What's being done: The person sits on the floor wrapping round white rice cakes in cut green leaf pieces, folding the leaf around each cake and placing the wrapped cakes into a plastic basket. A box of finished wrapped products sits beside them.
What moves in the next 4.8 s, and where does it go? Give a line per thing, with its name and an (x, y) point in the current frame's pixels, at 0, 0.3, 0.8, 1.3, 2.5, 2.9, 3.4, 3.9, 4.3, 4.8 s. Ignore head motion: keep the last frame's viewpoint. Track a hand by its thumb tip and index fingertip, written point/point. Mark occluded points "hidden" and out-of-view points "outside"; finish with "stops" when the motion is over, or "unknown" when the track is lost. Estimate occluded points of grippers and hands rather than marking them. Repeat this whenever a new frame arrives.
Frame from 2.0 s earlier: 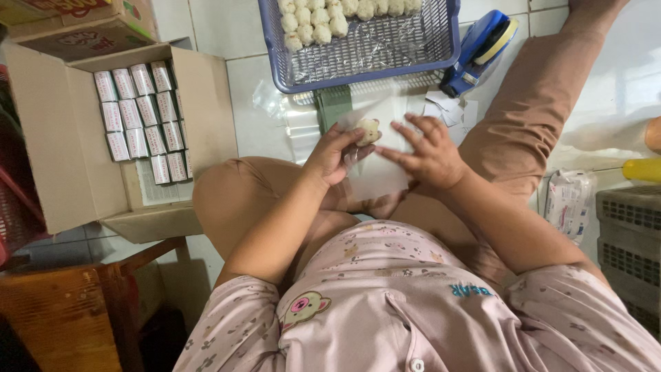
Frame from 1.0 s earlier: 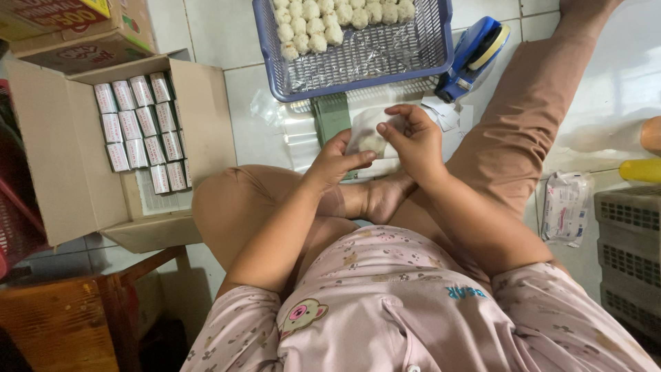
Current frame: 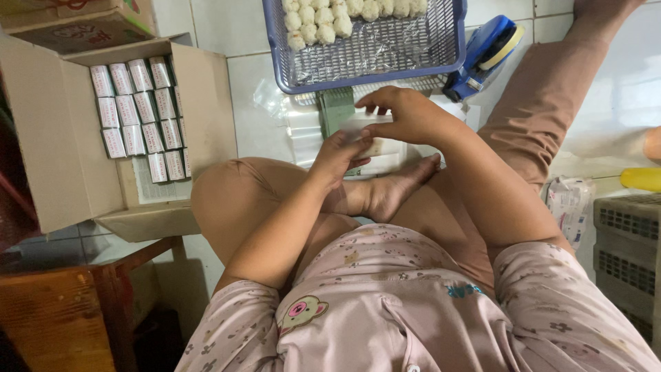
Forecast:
round white rice cake: (370, 147) (368, 143) (355, 142) (373, 141) (353, 113) (350, 118) (355, 123) (358, 133) hidden hidden
translucent wrapping sheet: (369, 135) (362, 138) (354, 141) (371, 137) (352, 110) (348, 112) (355, 115) hidden hidden hidden
green leaf wrapper: hidden hidden hidden (342, 133) (349, 112) (345, 112) (353, 144) (358, 126) (368, 125) (366, 133)
left hand: (365, 139)/(365, 133) (362, 136)/(365, 131) (349, 139)/(357, 125) (340, 112)/(320, 116) (348, 122)/(354, 115) (352, 126)/(352, 115) (347, 133)/(353, 125) (355, 137)/(360, 130) (362, 140)/(369, 133) (363, 138)/(367, 130)
right hand: (368, 132)/(359, 108) (365, 124)/(363, 120) (373, 154)/(367, 137) (375, 141)/(378, 130) (360, 120)/(362, 108) (357, 124)/(360, 111) (367, 149)/(341, 147) (364, 151)/(371, 141) (374, 130)/(373, 132) (379, 133)/(386, 113)

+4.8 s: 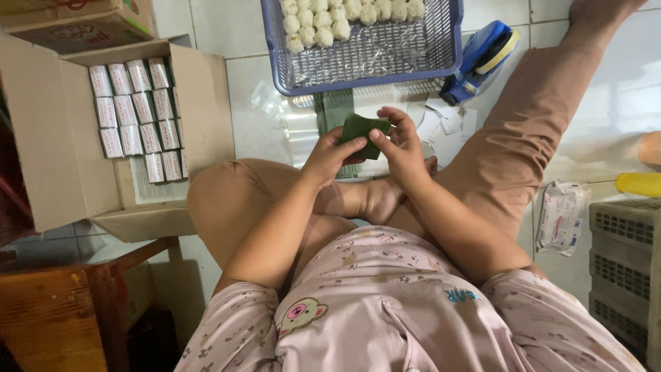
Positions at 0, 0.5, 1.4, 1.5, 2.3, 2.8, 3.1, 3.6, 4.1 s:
green leaf wrapper: (364, 135) (365, 141) (352, 140) (350, 138) (363, 136) (375, 150) (377, 152) (361, 142) (347, 130)
clear plastic film: hidden hidden hidden hidden hidden (303, 138) (306, 142) (319, 134) (319, 141)
left hand: (360, 141)/(364, 133) (357, 138)/(363, 140) (347, 134)/(357, 123) (347, 132)/(355, 121) (360, 146)/(361, 129) (319, 121)/(294, 109) (301, 122)/(290, 125) (307, 121)/(301, 122) (318, 118)/(307, 120)
right hand: (376, 135)/(384, 115) (374, 136)/(368, 130) (366, 139)/(358, 130) (368, 143)/(354, 131) (374, 141)/(376, 125) (381, 152)/(376, 147) (384, 154)/(380, 148) (371, 146)/(363, 135) (356, 131)/(347, 127)

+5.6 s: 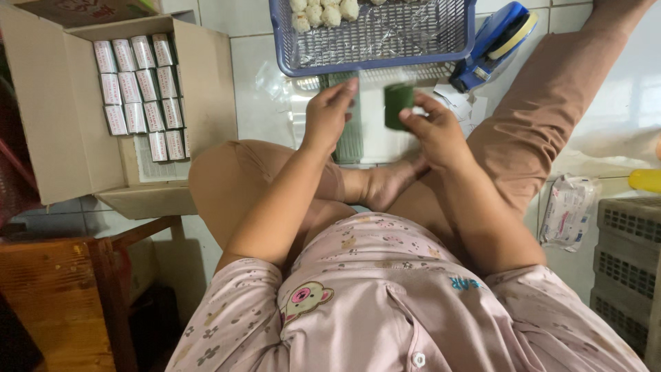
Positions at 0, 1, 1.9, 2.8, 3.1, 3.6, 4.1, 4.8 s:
green leaf wrapper: (399, 107) (374, 115) (367, 121) (343, 121) (345, 122) (347, 125) (351, 126) (354, 124)
clear plastic film: (351, 109) (369, 115) (367, 121) (352, 119) (354, 120) stops
left hand: (353, 84)/(357, 84) (371, 124)/(359, 99) (364, 126)/(362, 108) (345, 127)/(327, 106) (347, 127)/(329, 105) (351, 130)/(333, 106) (353, 130)/(337, 105) (356, 129)/(339, 102)
right hand: (404, 113)/(401, 98) (383, 120)/(375, 107) (378, 128)/(372, 115) (424, 110)/(443, 115) (420, 116)/(432, 107) (415, 116)/(428, 103) (414, 116)/(429, 106) (422, 91)/(422, 88)

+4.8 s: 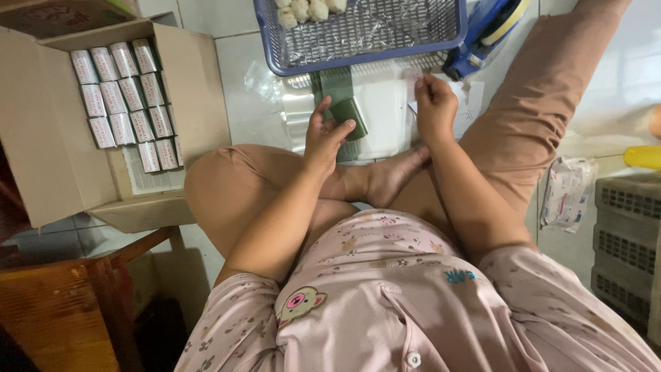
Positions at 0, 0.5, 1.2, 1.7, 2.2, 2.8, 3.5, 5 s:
green leaf wrapper: (348, 119) (353, 115) (357, 116) (357, 116) (351, 118) (358, 130) (360, 137) (351, 124)
clear plastic film: (352, 117) (355, 114) (357, 116) (357, 116) (351, 118) (358, 130) (360, 137) (351, 124)
white paper label with red print: (414, 83) (376, 110) (361, 115) (359, 116) (352, 119) (360, 131) (359, 138) hidden
left hand: (351, 124)/(331, 98) (352, 120)/(332, 94) (359, 123)/(336, 92) (358, 122)/(336, 91) (357, 124)/(342, 95) (361, 126)/(356, 118) (357, 131)/(359, 123) (363, 131)/(356, 121)
right hand: (415, 81)/(415, 78) (384, 104)/(384, 105) (371, 116)/(375, 112) (370, 120)/(372, 118) (374, 117)/(365, 109) (403, 111)/(393, 86) (366, 132)/(365, 122) (362, 141)/(362, 106)

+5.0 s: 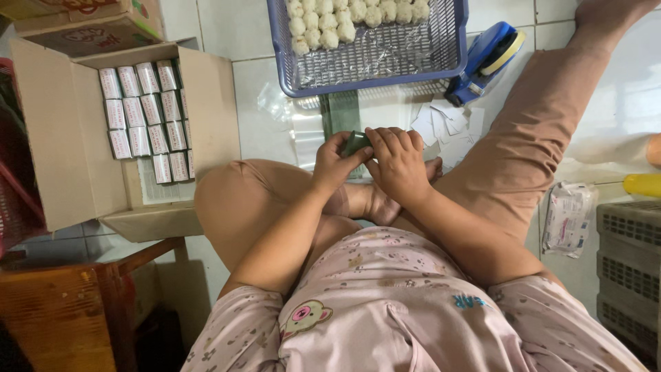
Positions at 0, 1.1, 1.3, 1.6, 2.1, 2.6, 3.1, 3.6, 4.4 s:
green leaf wrapper: (356, 144) (367, 146) (369, 145) (367, 148) (365, 143) (365, 143) (366, 138) (370, 129) (370, 147)
clear plastic film: (356, 144) (367, 146) (369, 145) (367, 148) (365, 143) (365, 143) (366, 138) (370, 129) (370, 147)
left hand: (368, 151)/(361, 141) (368, 151)/(361, 134) (367, 150)/(360, 136) (366, 150)/(361, 138) (360, 149)/(355, 135) (362, 148)/(356, 134) (364, 146)/(357, 133) (365, 147)/(364, 135) (377, 163)/(371, 135)
right hand: (366, 160)/(368, 128) (380, 141)/(375, 132) (382, 142)/(377, 132) (381, 142)/(375, 131) (483, 77)/(477, 82) (476, 86)/(475, 89) (433, 103)/(433, 102) (378, 130)/(390, 112) (392, 140)/(382, 130)

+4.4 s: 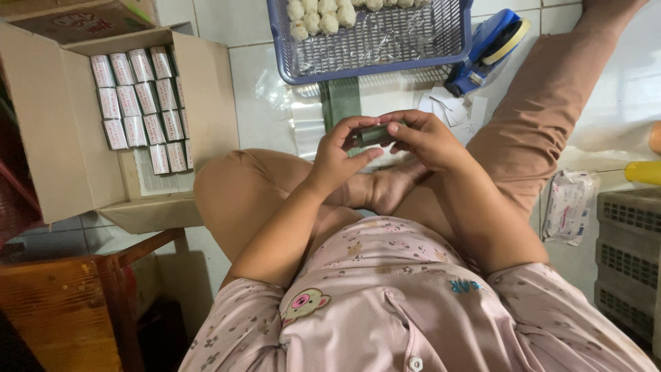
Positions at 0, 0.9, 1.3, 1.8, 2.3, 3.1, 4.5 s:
green leaf wrapper: (372, 135) (373, 138) (343, 130) (140, 155) (138, 162) stops
clear plastic film: (372, 135) (373, 138) (343, 130) (140, 155) (138, 162) stops
white paper label with red print: hidden (369, 136) (340, 133) (134, 154) (137, 160) stops
translucent wrapping sheet: hidden hidden hidden hidden (392, 128) (379, 125) outside
left hand: (379, 152)/(373, 123) (373, 163)/(375, 119) (354, 151)/(345, 104) (156, 152)/(114, 141) (145, 156)/(110, 154) (378, 139)/(362, 129) (350, 104)/(333, 73)
right hand: (394, 129)/(383, 119) (384, 155)/(392, 130) (380, 152)/(382, 116) (413, 142)/(414, 121) (403, 129)/(417, 119) (404, 108)/(403, 107) outside

